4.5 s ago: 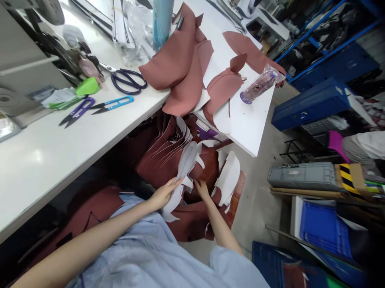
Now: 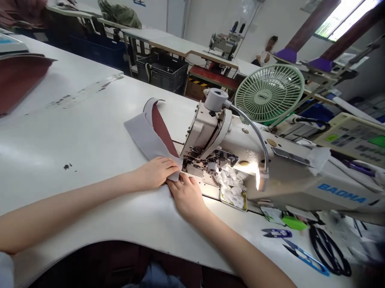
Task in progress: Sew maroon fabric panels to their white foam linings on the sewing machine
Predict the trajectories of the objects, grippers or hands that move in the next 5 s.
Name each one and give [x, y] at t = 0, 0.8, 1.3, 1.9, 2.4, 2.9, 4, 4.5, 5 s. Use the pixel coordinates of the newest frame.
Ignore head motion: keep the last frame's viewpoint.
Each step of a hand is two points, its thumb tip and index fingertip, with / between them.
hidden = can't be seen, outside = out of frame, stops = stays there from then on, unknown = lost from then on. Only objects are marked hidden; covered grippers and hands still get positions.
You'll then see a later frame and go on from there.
curved maroon panel with foam backing: [160, 130] [178, 132] [178, 134] [175, 133] [176, 132] [179, 132] [185, 119] [184, 115] [186, 112]
short maroon strip with grey-white backing: [150, 146] [143, 148] [144, 148] [146, 147] [147, 144] [147, 145] [153, 138] [154, 135] [156, 131]
left hand: [165, 176]/[177, 172] [167, 177]/[181, 170] [166, 177]/[181, 172] [172, 176]/[185, 171] [173, 174]/[183, 170] [173, 176]/[183, 174] [181, 169]/[182, 174] [179, 164]/[181, 170] [183, 161]/[178, 166]
right hand: [172, 188]/[166, 181] [173, 192]/[171, 192] [175, 192]/[171, 191] [181, 189]/[176, 185] [180, 187]/[174, 181] [179, 190]/[178, 189] [183, 184]/[178, 177] [183, 180]/[180, 171] [197, 184]/[194, 180]

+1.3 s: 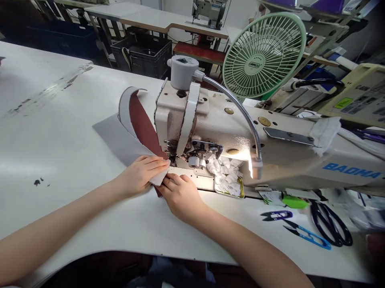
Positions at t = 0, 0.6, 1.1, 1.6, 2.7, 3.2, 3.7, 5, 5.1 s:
curved maroon panel with foam backing: [142, 126] [142, 126] [144, 124] [144, 124] [146, 106] [153, 103] [154, 101] [132, 136] [131, 134]
short maroon strip with grey-white backing: [126, 146] [127, 145] [128, 142] [129, 143] [134, 134] [134, 130] [133, 124] [102, 166] [100, 165]
left hand: [152, 175]/[169, 167] [160, 173]/[174, 165] [161, 171]/[172, 164] [160, 173]/[171, 168] [166, 164]/[170, 169] [166, 159]/[169, 165] [168, 155]/[164, 162] [141, 196]/[151, 196] [146, 196]/[155, 191]
right hand: [164, 189]/[160, 190] [170, 186]/[165, 182] [169, 184]/[163, 178] [167, 187]/[167, 187] [171, 180]/[166, 173] [172, 175]/[169, 165] [187, 178]/[184, 174] [185, 177]/[181, 175] [178, 179]/[171, 176]

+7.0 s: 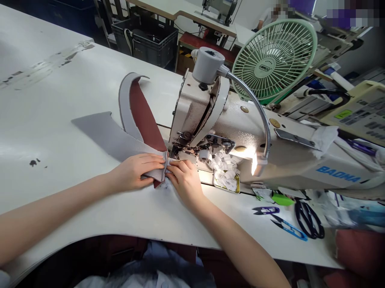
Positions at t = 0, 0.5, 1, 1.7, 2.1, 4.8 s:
curved maroon panel with foam backing: [143, 118] [142, 118] [143, 119] [161, 111] [158, 107] hidden
short maroon strip with grey-white backing: [115, 139] [117, 139] [116, 139] [134, 129] [132, 126] hidden
small white label: [168, 168] [169, 167] [166, 164] [176, 153] [176, 156] hidden
left hand: [152, 172]/[164, 168] [154, 176]/[165, 173] [148, 177]/[165, 168] [163, 161]/[177, 156] [163, 160]/[176, 157] unknown
right hand: [166, 171]/[166, 168] [175, 172]/[171, 169] [173, 176]/[162, 172] [183, 167]/[174, 160] [181, 166]/[175, 160] outside

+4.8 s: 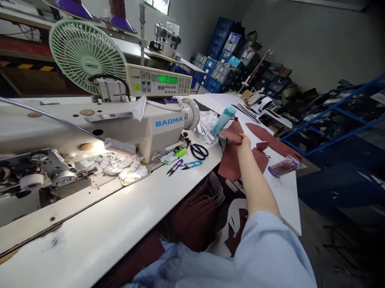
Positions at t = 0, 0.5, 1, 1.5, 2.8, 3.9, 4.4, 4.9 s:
long maroon fabric panel: [232, 134] [175, 171] outside outside outside outside outside outside

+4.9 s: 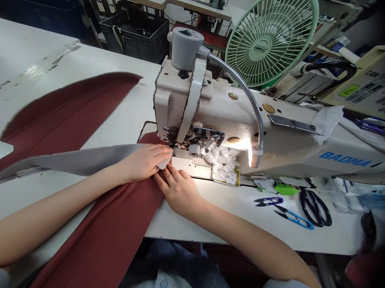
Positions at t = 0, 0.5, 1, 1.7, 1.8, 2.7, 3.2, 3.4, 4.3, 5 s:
short maroon strip with grey-white backing: [83, 161] [88, 158] [91, 158] [93, 154] [92, 154] [95, 142] [101, 135] [101, 135] [101, 135] [88, 169]
long maroon fabric panel: [111, 224] [111, 223] [109, 221] [107, 221] [108, 221] [99, 215] [99, 211] [98, 210] [97, 210] [85, 237]
left hand: [157, 162]/[170, 157] [159, 160]/[170, 157] [160, 161]/[169, 158] [163, 157]/[165, 162] [163, 156]/[165, 160] [163, 149]/[163, 155] [166, 141]/[164, 145] [167, 140]/[167, 143] [165, 142]/[167, 147] [148, 173]/[156, 175]
right hand: [163, 187]/[155, 172] [164, 185]/[157, 171] [166, 182]/[161, 170] [166, 187]/[162, 182] [166, 187]/[162, 179] [157, 178]/[157, 161] [157, 169]/[158, 154] [156, 169]/[158, 152] [214, 160]/[211, 159] [183, 168]/[181, 171]

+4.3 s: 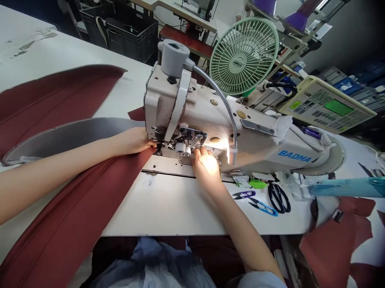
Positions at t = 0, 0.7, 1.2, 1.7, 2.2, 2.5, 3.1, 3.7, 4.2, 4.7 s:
short maroon strip with grey-white backing: [81, 132] [65, 168] [66, 169] [69, 168] [69, 167] [68, 167] [67, 167] [70, 150] [73, 148] [74, 146]
long maroon fabric panel: [75, 212] [62, 240] [75, 233] [79, 232] [79, 232] [78, 232] [77, 234] [78, 224] [73, 228] [69, 231]
small white label: hidden [166, 162] [154, 161] [152, 162] [152, 162] [153, 162] [151, 160] [157, 150] stops
left hand: [152, 141]/[154, 146] [134, 172]/[142, 173] [131, 170]/[145, 163] [131, 170]/[146, 164] [133, 170]/[148, 165] [137, 170]/[149, 167] [133, 173]/[147, 166] [144, 158]/[156, 151] [148, 181]/[154, 159] [143, 178]/[155, 161]
right hand: [198, 158]/[195, 157] [169, 166]/[167, 169] [154, 165]/[155, 161] [151, 167]/[152, 163] [151, 170]/[152, 165] [155, 168]/[154, 164] [159, 170]/[147, 167] [162, 160]/[156, 153] [161, 161]/[157, 154] [161, 164]/[157, 162]

